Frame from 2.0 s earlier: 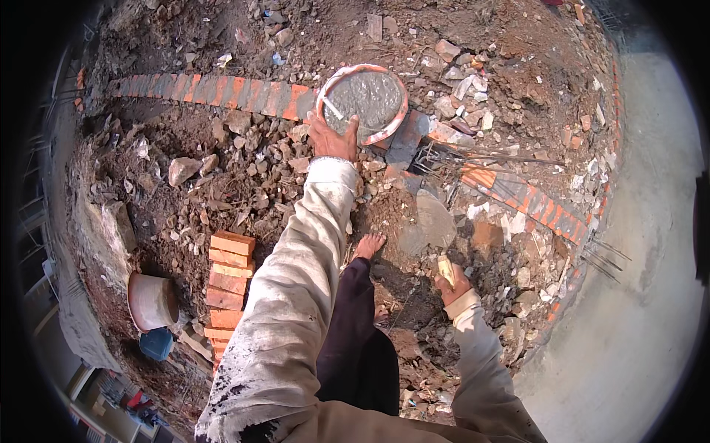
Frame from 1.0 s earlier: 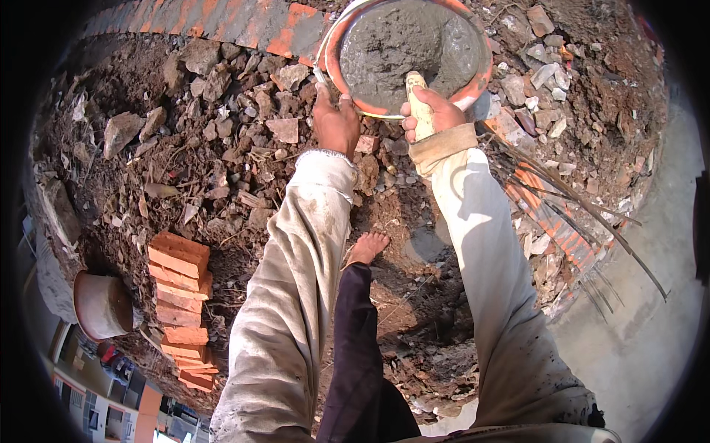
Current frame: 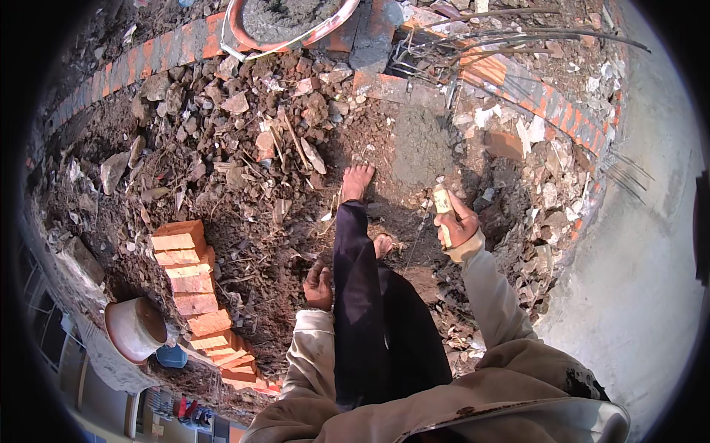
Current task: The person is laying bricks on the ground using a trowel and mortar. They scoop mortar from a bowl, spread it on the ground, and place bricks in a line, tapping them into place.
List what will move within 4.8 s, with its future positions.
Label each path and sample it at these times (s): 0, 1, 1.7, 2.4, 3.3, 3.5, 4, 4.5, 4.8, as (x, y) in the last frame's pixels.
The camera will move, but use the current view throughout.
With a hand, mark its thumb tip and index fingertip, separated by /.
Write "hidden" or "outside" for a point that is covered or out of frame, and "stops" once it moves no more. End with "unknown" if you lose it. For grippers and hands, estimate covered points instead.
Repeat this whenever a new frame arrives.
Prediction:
steel trowel with pale handle: (433, 172) (423, 161) (425, 167) (415, 191) (442, 155) (444, 155) (437, 150) (451, 151) (439, 154)
left hand: (324, 273)/(321, 264) (332, 305)/(327, 297) (333, 295)/(327, 286) (324, 278)/(321, 270) (324, 285)/(322, 277) (326, 282)/(323, 274) stops
right hand: (441, 214)/(445, 189) (423, 185)/(429, 175) (422, 189)/(427, 178) (414, 212)/(418, 207) (433, 186)/(450, 170) (432, 187)/(446, 169) (424, 181)/(440, 163) (434, 169)/(452, 157) (427, 184)/(442, 164)

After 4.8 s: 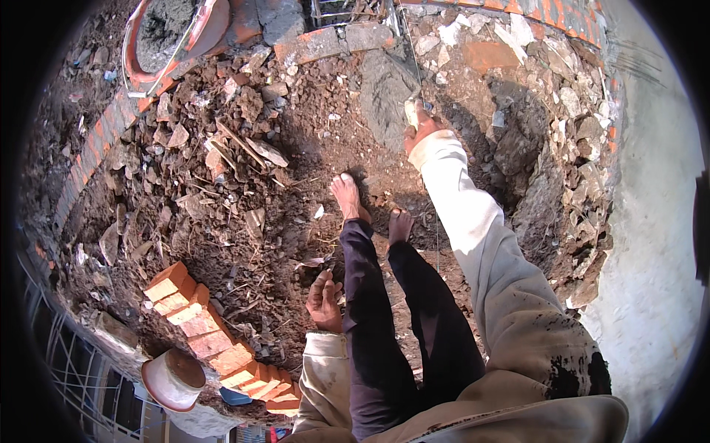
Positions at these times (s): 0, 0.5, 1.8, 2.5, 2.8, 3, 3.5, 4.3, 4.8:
steel trowel with pale handle: (409, 86) (404, 82) (411, 121) (430, 201) (431, 201) (434, 192) (420, 193) (436, 205) (431, 209)
orange clay brick: (166, 281) (166, 281) (166, 281) (166, 281) (167, 279) (169, 275) (173, 268) (376, 87) (389, 77)
left hand: (329, 282)/(325, 273) (334, 280)/(331, 271) (343, 284)/(340, 276) (155, 263)/(148, 263) (153, 272)/(138, 270) (157, 270)/(139, 266) (160, 259)/(140, 255) (348, 87)/(343, 84) (368, 76)/(356, 75)
right hand: (411, 128)/(421, 98) (399, 132)/(403, 100) (421, 144)/(434, 141) (451, 240)/(460, 233) (449, 239)/(455, 236) (451, 233)/(456, 231) (439, 236)/(443, 231) (448, 248)/(447, 253) (438, 251)/(437, 254)

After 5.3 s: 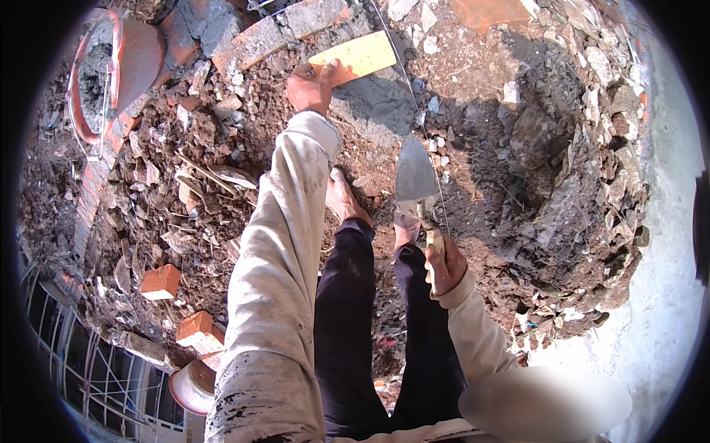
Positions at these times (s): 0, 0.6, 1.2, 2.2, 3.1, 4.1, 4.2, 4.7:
steel trowel with pale handle: (417, 186) (395, 87) (386, 76) (378, 66) (382, 67) (395, 102) (400, 130) (402, 80)
left hand: (337, 65)/(319, 68) (346, 69)/(319, 73) (346, 68)/(319, 76) (351, 62)/(327, 70) (343, 62)/(323, 71) (349, 63)/(327, 67) (340, 67)/(312, 70) (346, 66)/(324, 72)
right hand: (430, 251)/(430, 245) (383, 153)/(400, 137) (376, 139)/(391, 135) (364, 130)/(382, 126) (370, 131)/(389, 129) (387, 174)/(403, 158) (402, 199)/(418, 185) (413, 148)/(429, 136)

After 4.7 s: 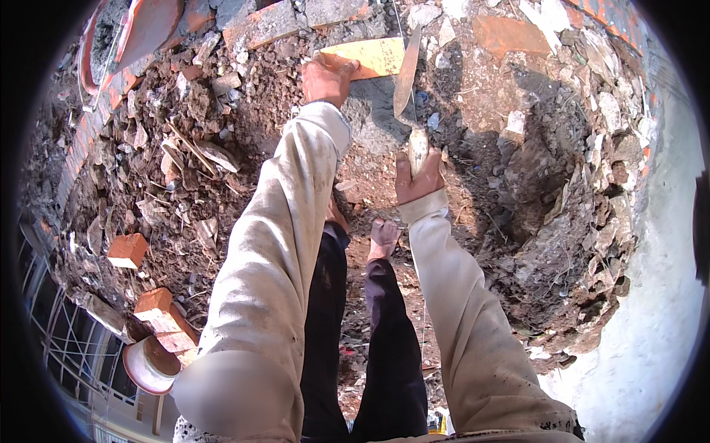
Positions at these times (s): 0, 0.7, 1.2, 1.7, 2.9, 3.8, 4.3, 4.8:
steel trowel with pale handle: (407, 89) (384, 63) (377, 61) (378, 59) (375, 65) (369, 74) (384, 175) (407, 250)
left hand: (353, 65)/(331, 67) (355, 63)/(332, 65) (353, 51)/(327, 63) (352, 51)/(328, 64) (353, 58)/(329, 67) (352, 56)/(327, 64) (333, 123)/(303, 108) (126, 242)/(134, 252)
right hand: (404, 160)/(423, 151) (392, 118)/(412, 116) (381, 116)/(401, 119) (379, 116)/(401, 120) (379, 125)/(399, 127) (379, 134)/(398, 133) (394, 237)/(408, 227) (423, 292)/(437, 282)

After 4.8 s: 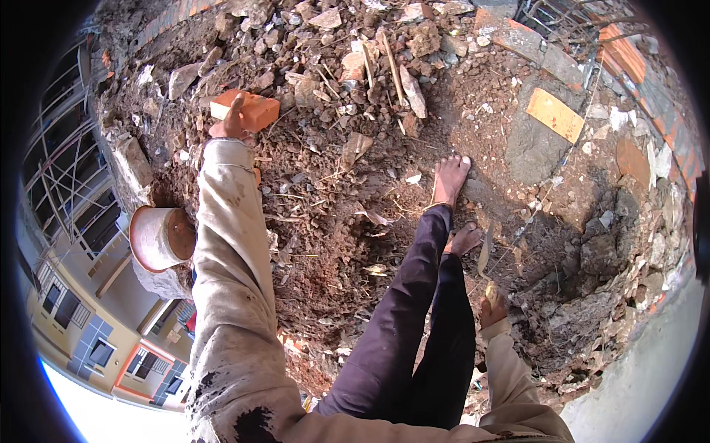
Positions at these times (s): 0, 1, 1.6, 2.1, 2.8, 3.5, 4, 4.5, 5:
steel trowel with pale handle: (486, 260) (473, 268) (473, 269) (478, 258) (527, 153) stops
orange clay brick: (245, 110) (522, 191) (540, 149) (543, 149) (534, 142) (540, 145) stops
left hand: (236, 101)/(231, 117) (499, 205)/(519, 170) (518, 153)/(543, 130) (520, 151)/(546, 131) (510, 127)/(499, 125) stops
right hand: (483, 299)/(492, 297) (458, 306)/(462, 308) (457, 306)/(463, 308) (463, 298)/(467, 302) (516, 198)/(527, 194) (517, 194)/(527, 193) (518, 195)/(525, 196) stops

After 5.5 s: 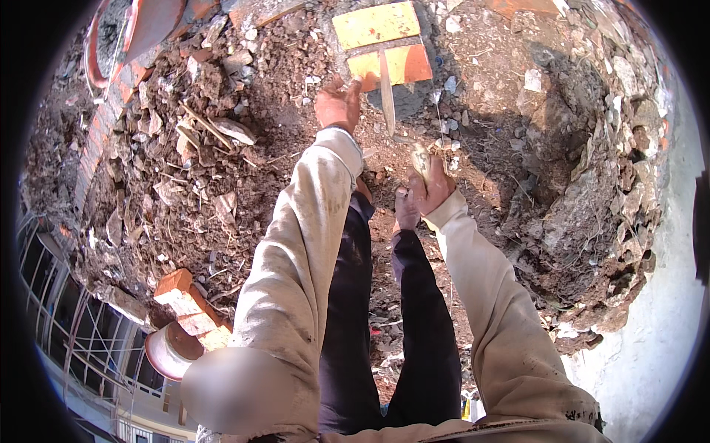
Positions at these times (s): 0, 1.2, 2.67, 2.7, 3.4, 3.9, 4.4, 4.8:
orange mortar bucket with white handle: (131, 31) (131, 31) (131, 31) (131, 31) (93, 37) (310, 317) (411, 287) (402, 262)
steel trowel with pale handle: (389, 111) (393, 164) (413, 179) (414, 177) (468, 271) (482, 320) (479, 308) (432, 235)
orange clay brick: (173, 286) (190, 307) hidden hidden (189, 238) stops
left hand: (358, 83)/(339, 86) (190, 319)/(194, 304) (140, 156)/(145, 158) (128, 138)/(139, 138) (64, 84)/(70, 82) (205, 325)/(224, 359) (398, 334)/(403, 337) (380, 295)/(384, 297)
right hand: (413, 173)/(426, 162) (424, 215)/(442, 199) (442, 227)/(453, 218) (445, 229)/(455, 221) (470, 320)/(477, 320) (483, 369)/(488, 361) (486, 350)/(496, 336) (439, 265)/(440, 245)

